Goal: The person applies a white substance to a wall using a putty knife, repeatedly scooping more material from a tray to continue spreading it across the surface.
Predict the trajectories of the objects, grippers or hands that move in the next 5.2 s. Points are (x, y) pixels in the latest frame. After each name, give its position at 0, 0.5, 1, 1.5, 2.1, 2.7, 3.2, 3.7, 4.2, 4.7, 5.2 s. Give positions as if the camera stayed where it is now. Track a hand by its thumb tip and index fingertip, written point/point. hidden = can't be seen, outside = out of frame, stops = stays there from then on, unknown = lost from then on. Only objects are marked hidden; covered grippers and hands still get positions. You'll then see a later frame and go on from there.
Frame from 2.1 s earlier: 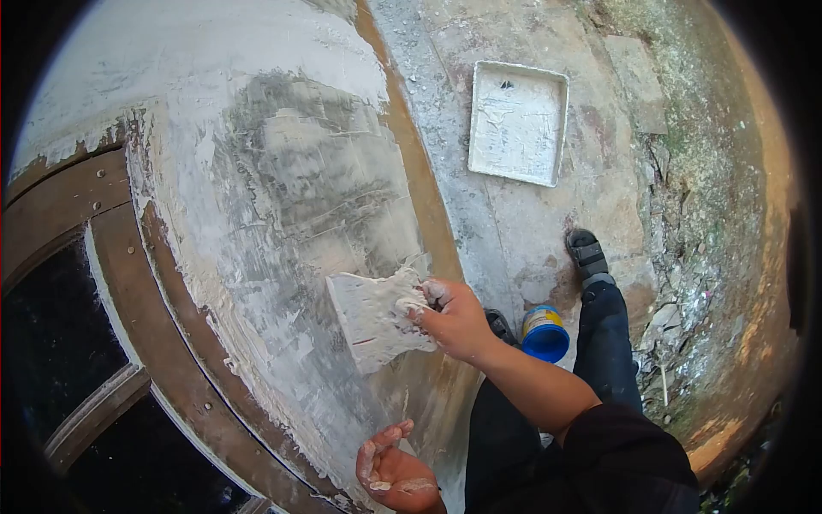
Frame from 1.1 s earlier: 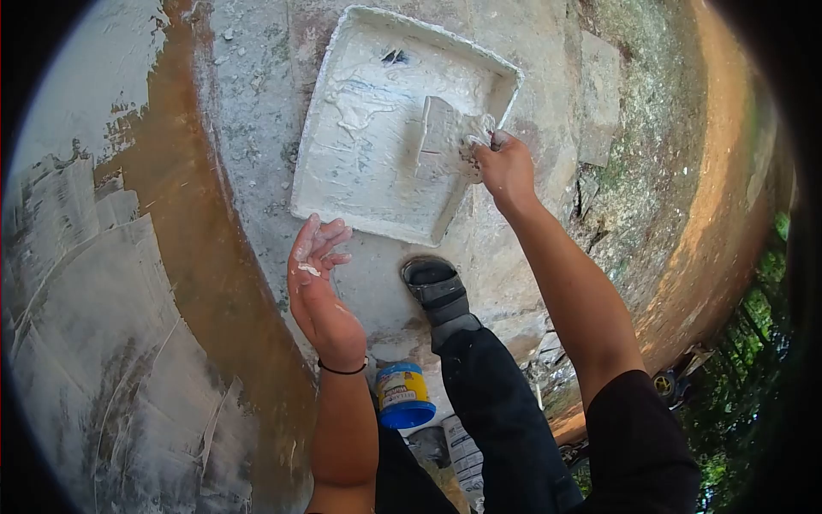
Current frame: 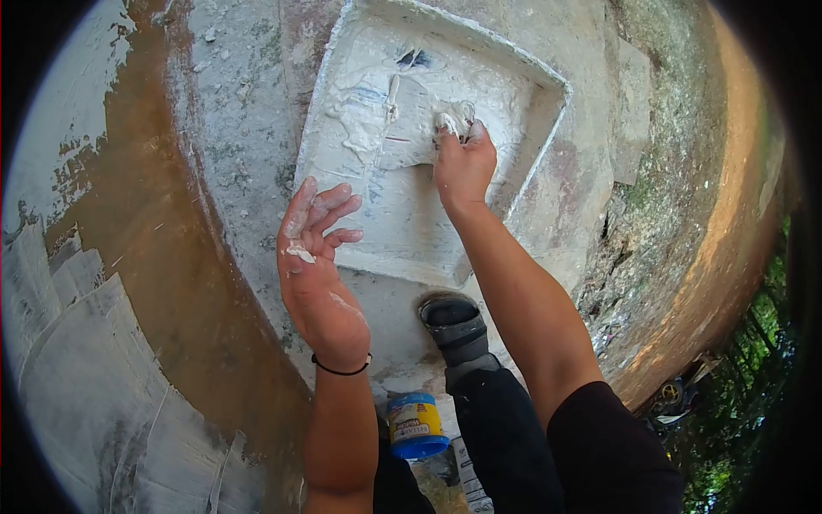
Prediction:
wide putty knife coated in white plaster: (419, 123) (432, 140) (414, 117) (390, 117) (432, 99) (454, 98) (371, 98) (379, 102) (415, 97) (471, 64) (402, 62)
left hand: (282, 254)/(307, 181) (302, 340)/(310, 261) (325, 366)/(328, 284) (285, 389)/(291, 237) (160, 174)/(239, 119) (181, 200)/(246, 151) unknown
right hand: (445, 127)/(449, 133) (462, 137)/(471, 139) (432, 118)/(447, 111) (411, 142)/(412, 126) (450, 96)/(470, 95) (469, 109)/(485, 106) (403, 106)/(392, 97) (405, 113)/(400, 95) (440, 98)/(453, 105) (456, 84)/(459, 84) (428, 60)/(438, 65)

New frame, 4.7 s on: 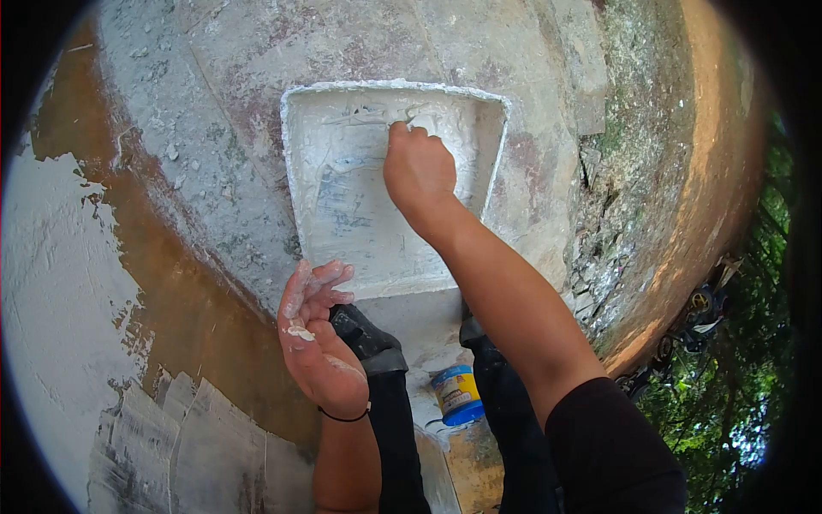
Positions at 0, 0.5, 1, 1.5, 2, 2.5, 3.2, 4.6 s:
wide putty knife coated in white plaster: (408, 122) (350, 148) (448, 106) (331, 113) (421, 116) (431, 124) (440, 126) (337, 154)
right hand: (401, 149)/(404, 144) (371, 140)/(380, 136) (436, 136)/(436, 126) (346, 154)/(335, 144) (431, 155)/(417, 147) (434, 169)/(419, 155) (459, 150)/(457, 137) (328, 193)/(331, 181)

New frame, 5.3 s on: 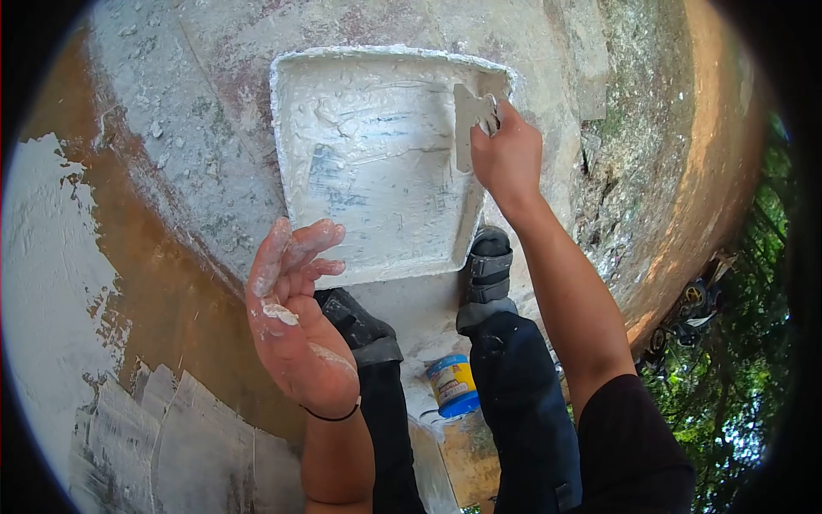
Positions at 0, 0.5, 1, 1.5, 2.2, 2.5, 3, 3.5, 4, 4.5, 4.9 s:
wide putty knife coated in white plaster: (473, 123) (324, 112) (369, 132) (498, 282) outside outside outside outside outside outside outside
left hand: (267, 320)/(273, 221) (233, 347)/(243, 247) (280, 402)/(276, 321) outside outside outside outside outside outside outside outside
right hand: (474, 127)/(487, 116) (353, 129)/(342, 121) (380, 194)/(367, 187) (546, 259)/(526, 238) outside outside outside outside outside outside outside

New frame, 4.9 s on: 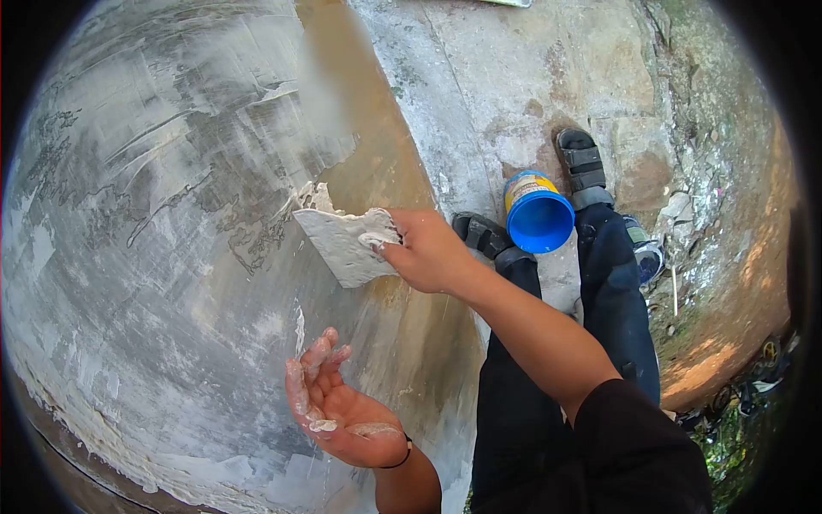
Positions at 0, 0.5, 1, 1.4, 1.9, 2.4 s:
wide putty knife coated in white plaster: (349, 243) (369, 183) (327, 196) (308, 227) (338, 211) (375, 191)
left hand: (317, 431)/(285, 354) (425, 293)/(401, 244) (421, 385)/(388, 302) (413, 415)/(377, 326) (392, 356)/(369, 287) (414, 368)/(383, 288)
right hand: (376, 250)/(369, 233) (388, 169)/(384, 166) (337, 221)/(341, 211) (309, 281)/(313, 260) (356, 198)/(354, 190) (396, 179)/(393, 170)

